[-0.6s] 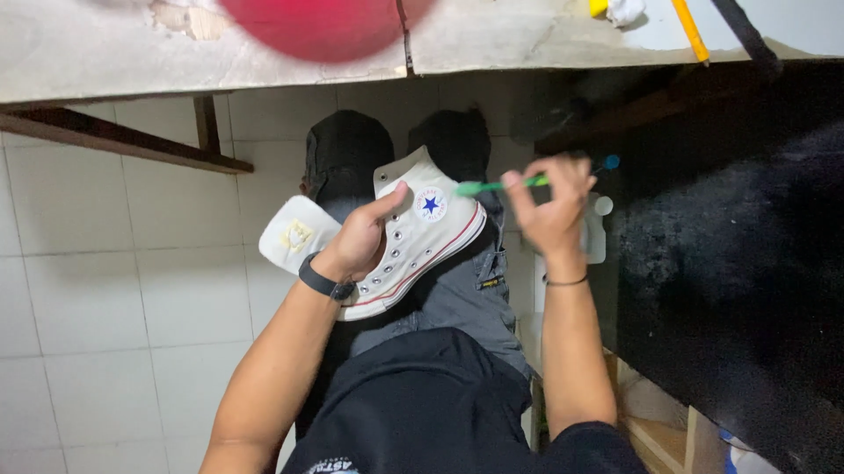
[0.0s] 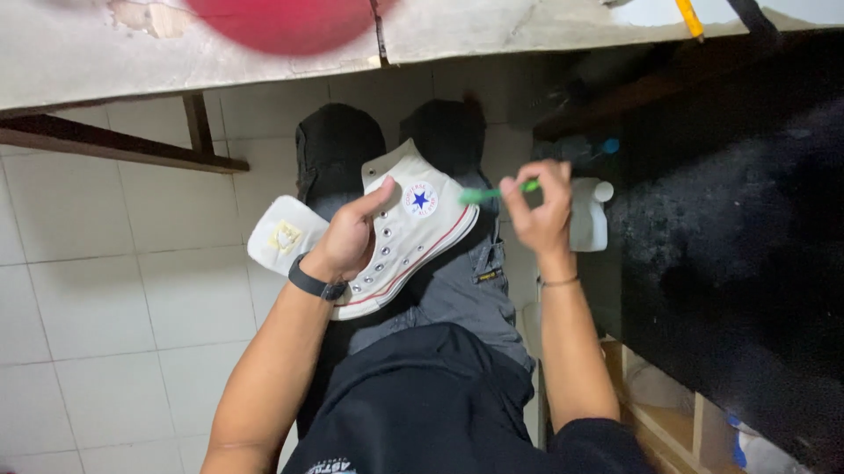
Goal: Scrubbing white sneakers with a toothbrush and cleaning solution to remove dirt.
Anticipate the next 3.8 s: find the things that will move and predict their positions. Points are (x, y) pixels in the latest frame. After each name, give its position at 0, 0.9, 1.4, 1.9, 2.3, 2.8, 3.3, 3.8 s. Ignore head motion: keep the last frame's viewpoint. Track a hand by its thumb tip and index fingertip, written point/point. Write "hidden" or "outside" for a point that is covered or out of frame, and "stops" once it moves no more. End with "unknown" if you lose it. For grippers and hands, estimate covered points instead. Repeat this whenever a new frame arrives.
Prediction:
white high-top sneaker: (410, 229) (409, 229) (410, 226) (410, 223) (410, 228) (405, 227) (402, 230) (367, 235)
green toothbrush: (506, 191) (471, 223) (446, 244) (464, 230) (453, 239) (423, 257) (462, 227) (517, 199)
left hand: (378, 174)/(406, 190) (381, 173)/(410, 187) (391, 168)/(420, 185) (389, 166)/(416, 184) (390, 167)/(416, 185) (398, 168)/(424, 182) (398, 185)/(416, 199) (349, 223)/(339, 250)
right hand: (501, 180)/(518, 188) (471, 208)/(500, 212) (458, 224)/(482, 224) (470, 219)/(497, 218) (455, 230)/(481, 228) (430, 243)/(451, 236) (457, 222)/(488, 221) (515, 186)/(551, 199)

